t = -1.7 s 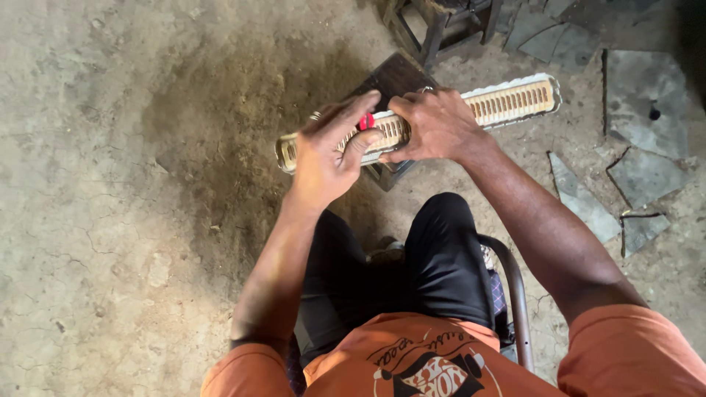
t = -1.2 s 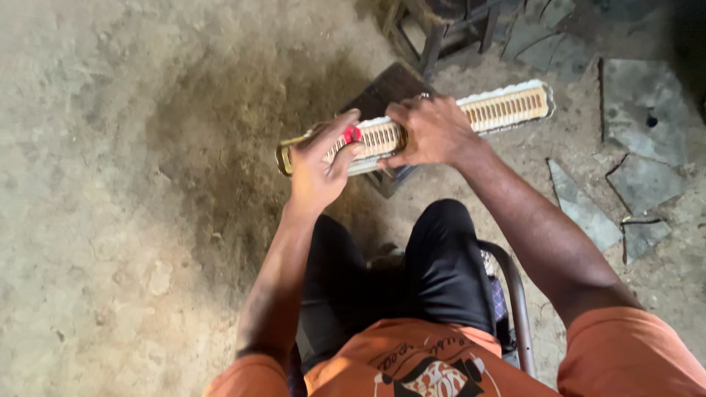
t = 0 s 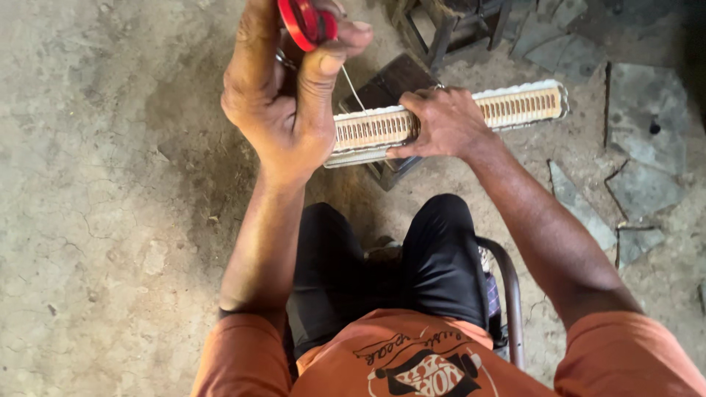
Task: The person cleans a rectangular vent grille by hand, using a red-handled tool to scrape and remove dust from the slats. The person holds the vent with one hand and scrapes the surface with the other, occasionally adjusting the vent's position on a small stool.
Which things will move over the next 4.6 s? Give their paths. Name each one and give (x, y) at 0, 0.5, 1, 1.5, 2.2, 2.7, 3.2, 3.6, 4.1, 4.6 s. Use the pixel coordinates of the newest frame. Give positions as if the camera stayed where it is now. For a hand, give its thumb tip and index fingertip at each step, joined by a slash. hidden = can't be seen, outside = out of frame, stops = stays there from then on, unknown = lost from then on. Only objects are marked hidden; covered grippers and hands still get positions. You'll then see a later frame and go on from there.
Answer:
thin metal rod with red handle: (320, 40) (263, 21) (279, 27) (289, 32) (295, 32) (305, 29) (376, 99) (353, 113) (367, 131) (367, 131)
left hand: (333, 52)/outside (287, 41)/outside (288, 64)/outside (298, 69)/outside (301, 69)/outside (312, 61)/outside (383, 111)/(373, 77) (361, 122)/(349, 93) (389, 227)/(398, 198) outside
right hand: (390, 164)/(409, 114) (387, 156)/(411, 114) (388, 161)/(411, 116) (388, 159)/(410, 114) (387, 159)/(409, 113) (389, 159)/(411, 115) (390, 157)/(403, 103) (380, 154)/(400, 107) (390, 162)/(405, 111) (392, 160)/(412, 117)

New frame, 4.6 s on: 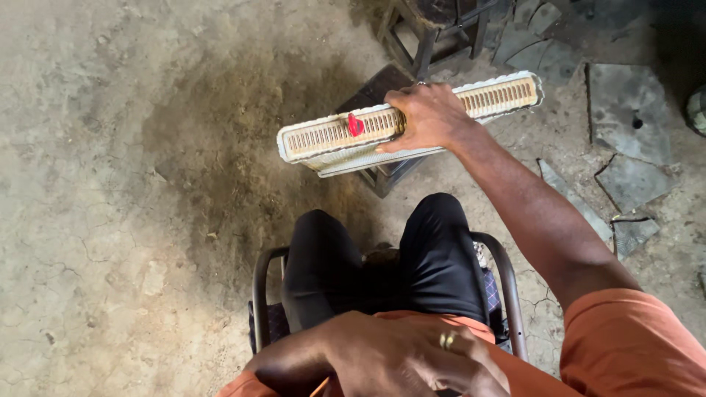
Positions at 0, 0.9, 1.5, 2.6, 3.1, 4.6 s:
long white slatted vent grille: (408, 121) (408, 117) (413, 96) (446, 99) (413, 119) (398, 127)
left hand: outside outside outside/(511, 369) (485, 358)/(480, 296) (378, 259)/(359, 206) (353, 163)/(313, 129)
right hand: (382, 155)/(399, 114) (385, 148)/(399, 105) (384, 138)/(391, 81) (409, 140)/(423, 91) (385, 153)/(400, 109) (365, 119)/(348, 101)

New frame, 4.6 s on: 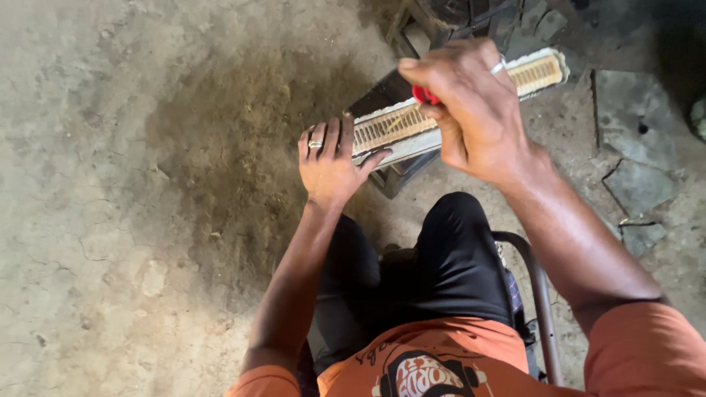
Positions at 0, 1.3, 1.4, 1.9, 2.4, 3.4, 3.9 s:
long white slatted vent grille: (436, 114) (437, 111) (438, 112) (436, 115) (443, 115) (441, 118) (451, 114)
thin metal rod with red handle: (420, 97) (426, 94) (427, 82) (412, 102) (389, 136) (451, 120) (397, 145)
left hand: (386, 151)/(346, 115) (392, 150)/(354, 112) (393, 149)/(354, 112) (390, 153)/(354, 114) (388, 154)/(355, 116) (397, 155)/(361, 116) (394, 151)/(363, 116)
right hand: (425, 93)/(414, 71) (427, 99)/(424, 73) (422, 91)/(419, 59) (409, 94)/(403, 71) (392, 140)/(375, 116) (451, 120)/(460, 105) (398, 147)/(383, 126)

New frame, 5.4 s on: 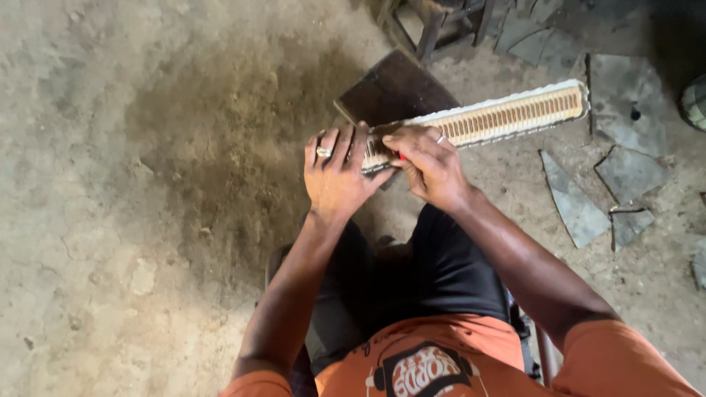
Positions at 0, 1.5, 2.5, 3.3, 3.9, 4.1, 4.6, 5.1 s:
long white slatted vent grille: (452, 129) (449, 132) (448, 133) (447, 125) (450, 131) (452, 131) (445, 116) (442, 119)
thin metal rod with red handle: (402, 157) (513, 66) (501, 69) (437, 115) hidden hidden hidden hidden
right hand: (395, 162)/(388, 142) (590, 35)/outside (557, 59)/outside (406, 102)/(419, 96) (376, 132)/(377, 118) (368, 113)/(366, 110) (360, 75)/(362, 77) (388, 69)/(392, 66)

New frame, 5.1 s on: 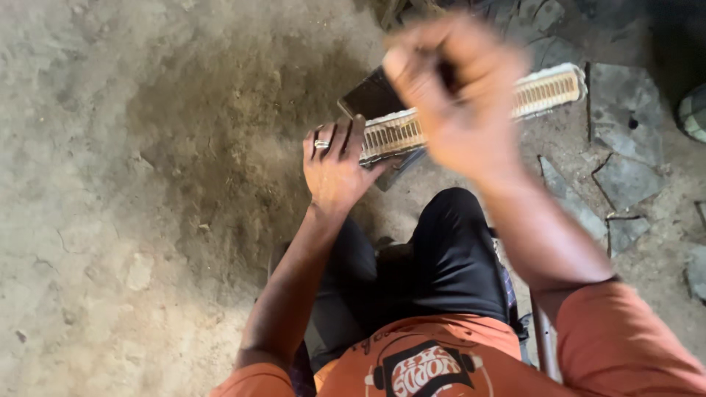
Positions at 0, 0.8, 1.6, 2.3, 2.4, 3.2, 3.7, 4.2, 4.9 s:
long white slatted vent grille: (448, 119) (448, 126) (442, 116) (417, 117) (419, 118) (415, 122) (417, 122) (427, 129) (424, 128)
left hand: (389, 166)/(359, 123) (396, 165)/(361, 127) (380, 155)/(350, 126) (364, 157)/(323, 122) (372, 160)/(326, 121) (376, 161)/(329, 124) (381, 161)/(334, 125) (387, 169)/(341, 130) (388, 163)/(343, 126)
right hand: (402, 67)/(405, 64) (364, 86)/(365, 87) (354, 113)/(351, 102) (327, 106)/(323, 102) (326, 98)/(323, 97) (331, 87)/(327, 91) (386, 17)/(373, 43) (364, 99)/(356, 100) outside/(538, 34)

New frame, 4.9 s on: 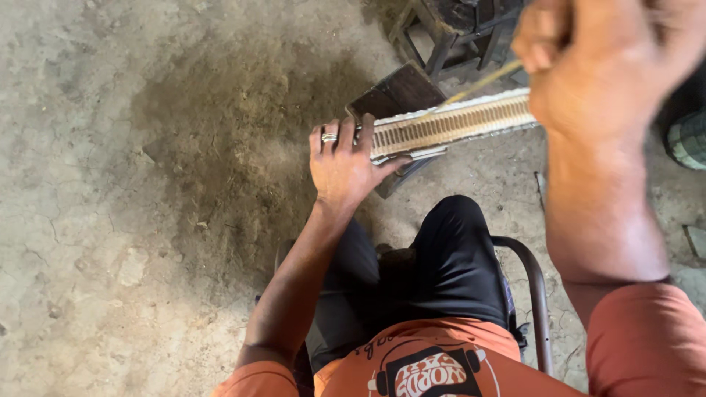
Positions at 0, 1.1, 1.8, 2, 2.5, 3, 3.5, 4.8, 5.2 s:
thin metal rod with red handle: (507, 69) (540, 83) hidden hidden hidden hidden hidden hidden hidden
left hand: (407, 157)/(367, 117) (407, 161)/(370, 118) (408, 164)/(372, 120) (405, 163)/(369, 120) (401, 164)/(373, 116) (389, 150)/(371, 117) (404, 159)/(369, 116) (406, 163)/(370, 120) (410, 159)/(373, 117)
right hand: outside/(579, 32) (638, 12)/(631, 32) (448, 47)/(445, 46) (433, 83)/(418, 86) (445, 72)/(433, 65) (387, 112)/(377, 108) (422, 55)/(407, 48) (414, 83)/(401, 75) (406, 81)/(393, 80)

